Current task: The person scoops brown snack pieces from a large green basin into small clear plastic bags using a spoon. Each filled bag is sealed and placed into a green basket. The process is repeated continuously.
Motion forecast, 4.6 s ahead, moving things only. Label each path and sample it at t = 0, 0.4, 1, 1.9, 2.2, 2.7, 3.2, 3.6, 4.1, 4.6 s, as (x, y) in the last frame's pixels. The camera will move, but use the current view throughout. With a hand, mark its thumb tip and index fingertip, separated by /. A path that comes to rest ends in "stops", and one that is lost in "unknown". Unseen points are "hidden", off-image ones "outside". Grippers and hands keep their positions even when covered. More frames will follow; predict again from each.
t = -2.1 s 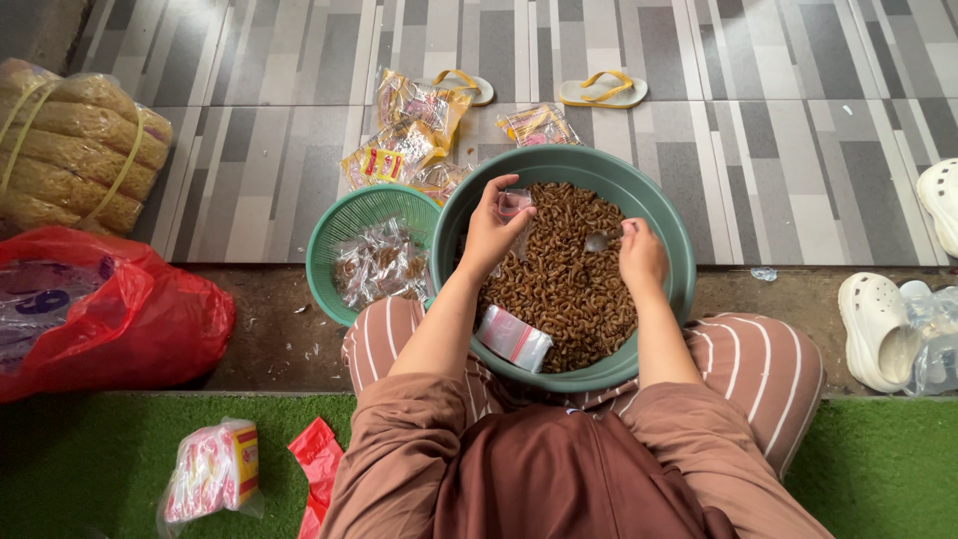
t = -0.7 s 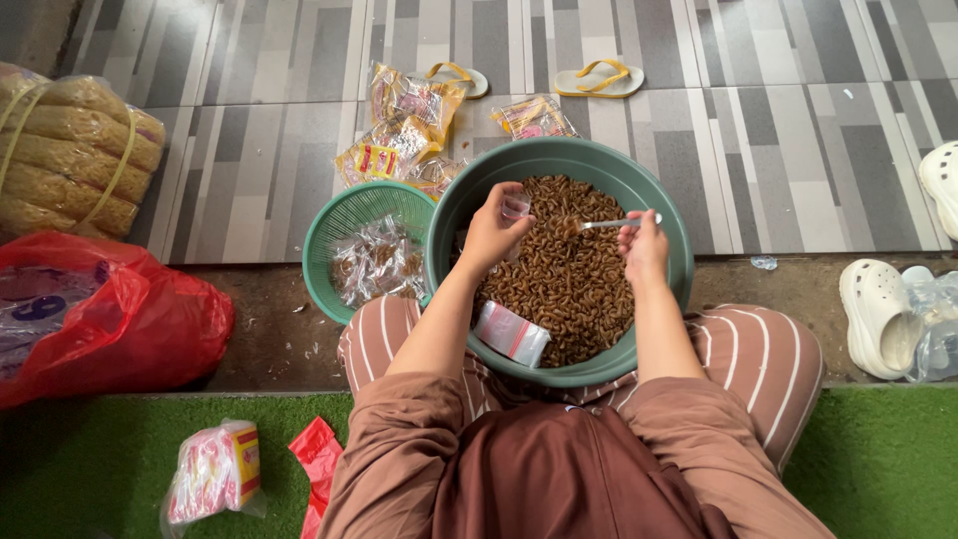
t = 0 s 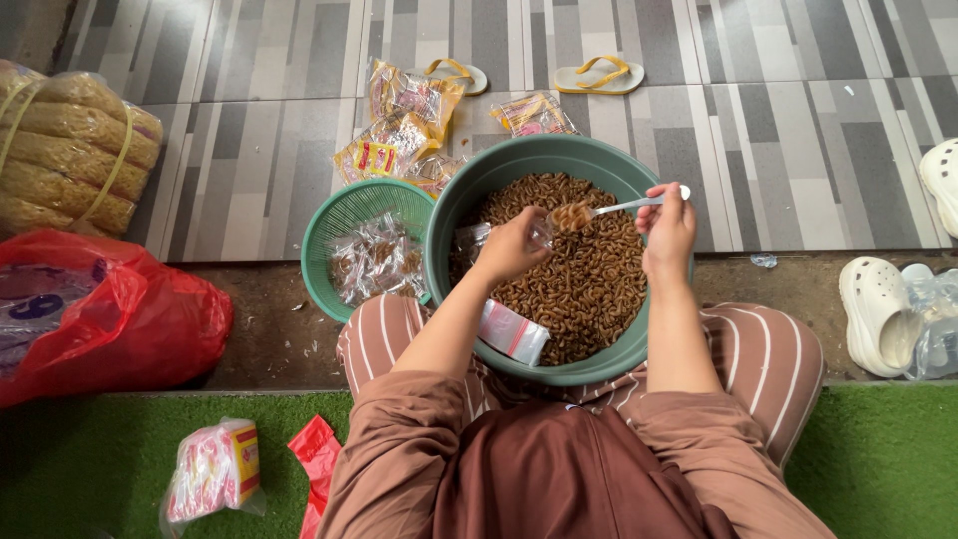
metal spoon: (617, 207) (604, 210) (625, 195) (577, 295) stops
small clear zip bag: (539, 234) (545, 239) (533, 227) (515, 220) (543, 231) (566, 223) (553, 233) (554, 236) stops
left hand: (548, 254)/(543, 213) (557, 252)/(553, 210) (544, 230)/(544, 188) (533, 228)/(514, 179) (560, 245)/(549, 182) (558, 248)/(565, 229) (542, 220)/(543, 219) (544, 222)/(543, 220) stops
right hand: (676, 186)/(650, 195) (653, 187)/(632, 198) (690, 183)/(663, 188) (574, 243)/(583, 218) (548, 234)/(547, 234) (586, 213)/(582, 212) (572, 225)/(580, 215) (570, 225)/(573, 210) (557, 236)/(561, 227) (557, 234)/(563, 232)

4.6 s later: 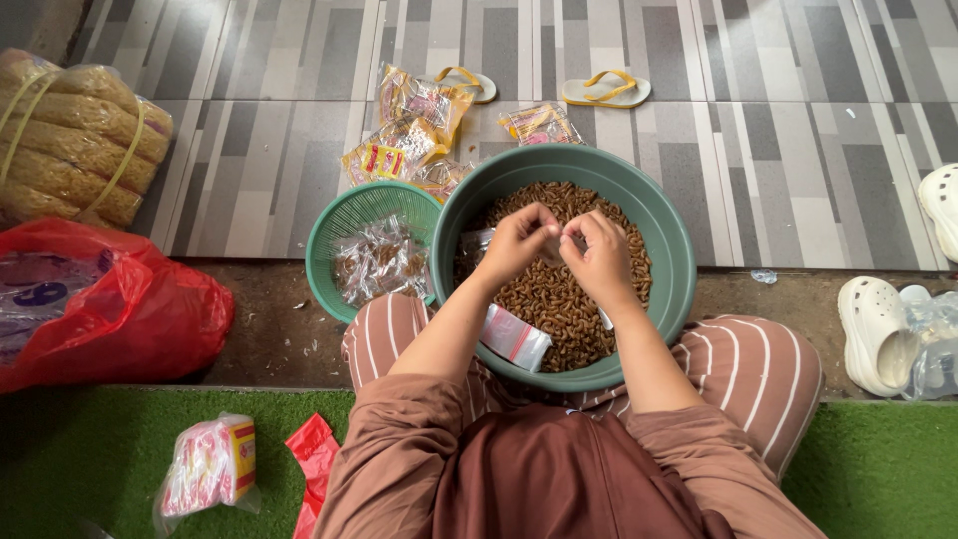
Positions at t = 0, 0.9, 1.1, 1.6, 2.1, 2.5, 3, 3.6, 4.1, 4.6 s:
small clear zip bag: (555, 244) (575, 220) (536, 183) hidden hidden hidden hidden hidden hidden hidden
small clear zip bag: hidden hidden hidden hidden (512, 287) (531, 264) (539, 241) (556, 243) (568, 233) (554, 246)
left hand: (555, 227)/(552, 231) (555, 245)/(563, 234) (523, 208)/(522, 205) (369, 181)/(349, 181) (477, 185)/(475, 174) (539, 256)/(542, 242) (523, 226)/(520, 203) (551, 245)/(548, 253) stops
right hand: (565, 238)/(571, 236) (602, 212)/(605, 215) (585, 220)/(588, 208) (519, 333)/(529, 317) (531, 284)/(523, 279) (546, 253)/(546, 238) (555, 249)/(554, 254) (551, 250)/(553, 251) (554, 252)/(555, 250) (564, 245)/(567, 252)

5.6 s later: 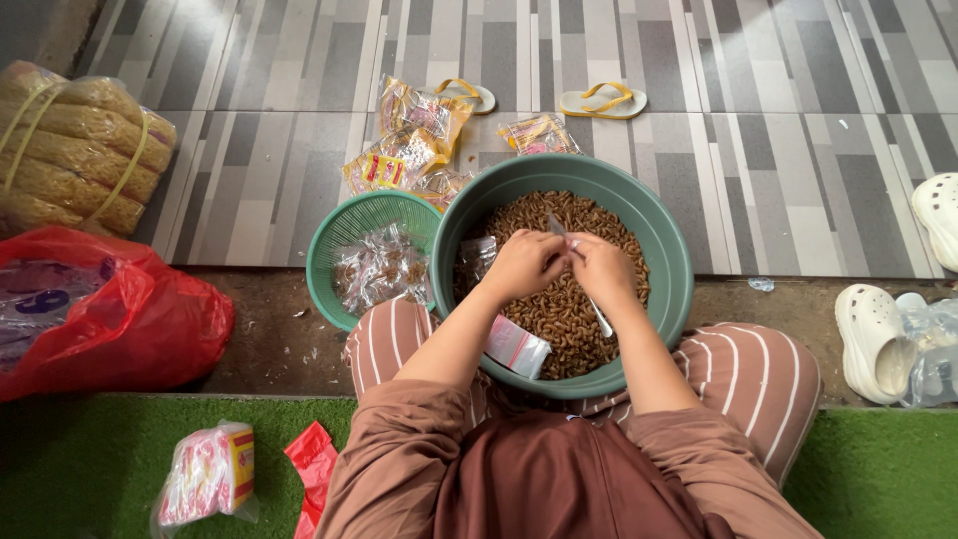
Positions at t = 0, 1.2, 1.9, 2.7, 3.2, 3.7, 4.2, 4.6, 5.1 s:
metal spoon: (597, 311) (588, 294) (595, 265) (577, 281) (583, 256) (607, 253) (597, 268) (599, 249) (614, 257)
small clear zip bag: (558, 235) (540, 234) (539, 235) (530, 229) (531, 230) (527, 246) (559, 260) (553, 254) (513, 232)
left hand: (562, 264)/(562, 253) (551, 249)/(544, 221) (550, 251)/(545, 222) (544, 240)/(538, 214) (541, 244)/(533, 216) (528, 255)/(525, 234) (551, 276)/(559, 237) (558, 272)/(556, 236) (509, 204)/(536, 172)
right hand: (571, 257)/(567, 248) (587, 310)/(606, 310) (608, 276)/(610, 269) (582, 287)/(577, 278) (590, 266)/(582, 255) (616, 260)/(609, 250) (606, 273)/(597, 263) (614, 257)/(601, 246) (630, 266)/(621, 258)

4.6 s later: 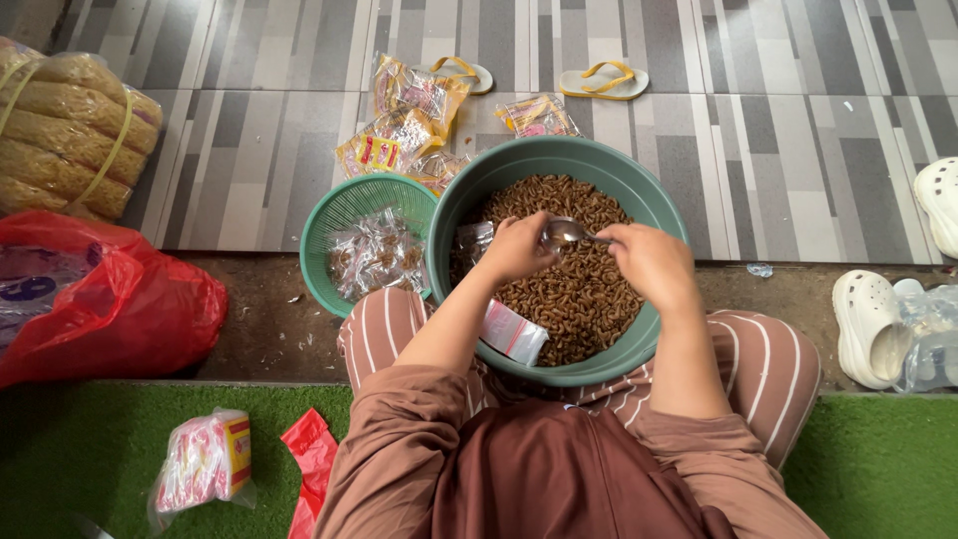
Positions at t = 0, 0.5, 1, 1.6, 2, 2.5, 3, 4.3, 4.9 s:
metal spoon: (599, 238) (614, 246) (588, 281) (579, 263) (576, 266) (603, 241) (604, 251) (615, 201) (607, 238)
small clear zip bag: (551, 243) (510, 221) (505, 220) (515, 197) (496, 211) (501, 214) (498, 203) (539, 219) (532, 212)
left hand: (557, 261)/(554, 224) (507, 192)/(534, 159) (510, 200)/(531, 160) (537, 201)/(510, 148) (480, 179)/(503, 138) (495, 174)/(527, 146) (524, 190)/(497, 147) (557, 236)/(540, 168) (558, 228)/(534, 161)
right hand: (613, 246)/(600, 235) (629, 255)/(619, 247) (606, 288)/(605, 289) (565, 265)/(568, 261) (563, 265)/(568, 266) (602, 229)/(602, 236) (623, 233)/(608, 241) (646, 189)/(628, 200) (613, 225)/(610, 235)

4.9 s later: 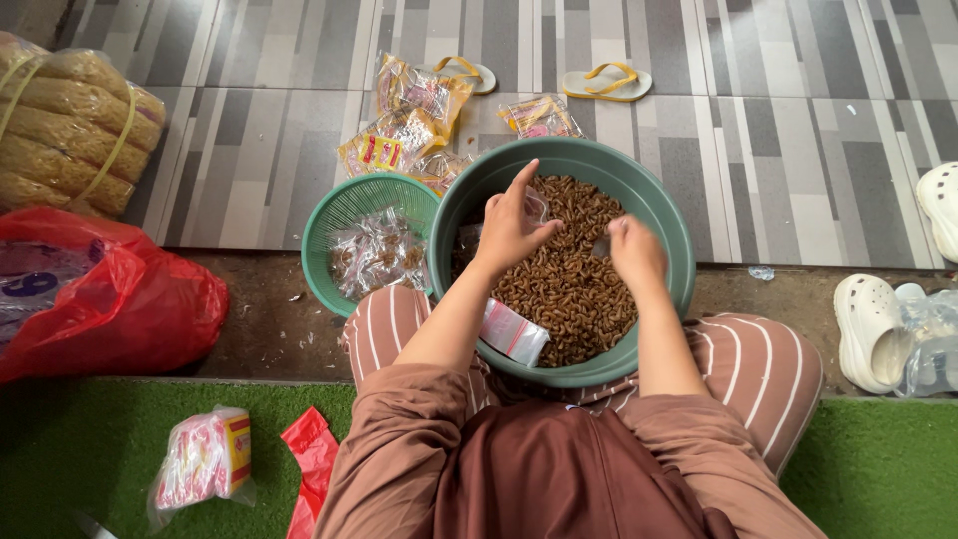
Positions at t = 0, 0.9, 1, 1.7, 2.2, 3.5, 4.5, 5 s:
small clear zip bag: (533, 213) (532, 212) (534, 212) (577, 213) (576, 215) (567, 223) (562, 233) (556, 238)
left hand: (558, 229)/(535, 161) (556, 229)/(531, 163) (557, 232)/(534, 164) (570, 244)/(578, 213) (567, 236)/(573, 219) (555, 215)/(557, 217) (560, 224)/(558, 224) (561, 230)/(561, 232)
right hand: (614, 226)/(610, 236) (576, 270)/(586, 249) (571, 260)/(587, 229) (605, 203)/(598, 205) (601, 207)/(597, 208) (587, 216)/(587, 207) (576, 229)/(575, 210) (569, 232)/(576, 232)

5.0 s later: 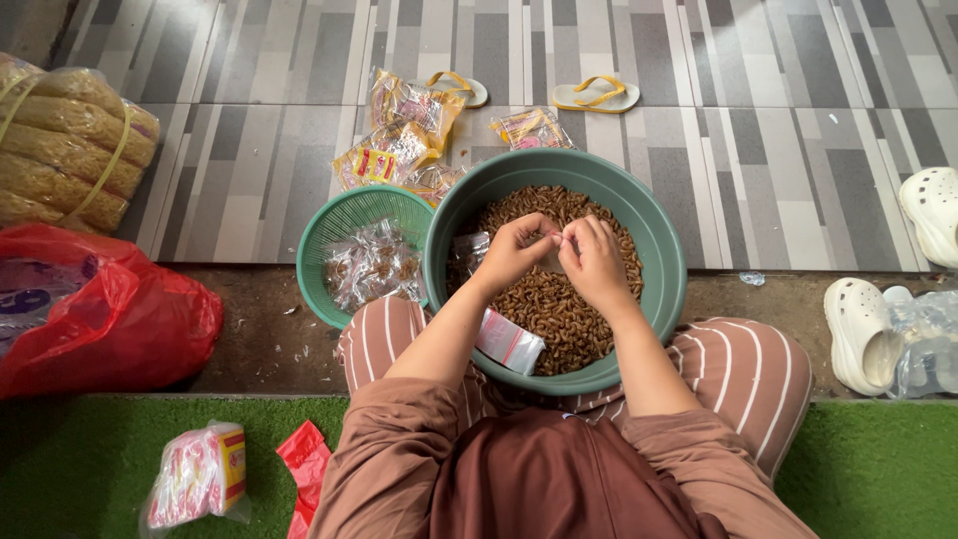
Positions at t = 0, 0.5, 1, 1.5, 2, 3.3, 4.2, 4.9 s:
small clear zip bag: (551, 247) (542, 232) (487, 195) (392, 181) hidden hidden hidden hidden
small clear zip bag: hidden hidden hidden hidden (507, 285) (553, 235) (538, 246) (542, 239)
left hand: (556, 239)/(555, 241) (532, 211)/(532, 214) (455, 177)/(454, 181) (368, 169)/(370, 172) (389, 170)/(384, 158) (550, 258)/(534, 258) (535, 247)/(531, 252) (545, 250)/(541, 248)
right hand: (563, 241)/(570, 241) (565, 241)/(571, 238) (538, 278)/(542, 275) (515, 333)/(524, 321) (526, 285)/(522, 277) (544, 258)/(546, 261) (557, 245)/(560, 236) (555, 246)/(550, 242)

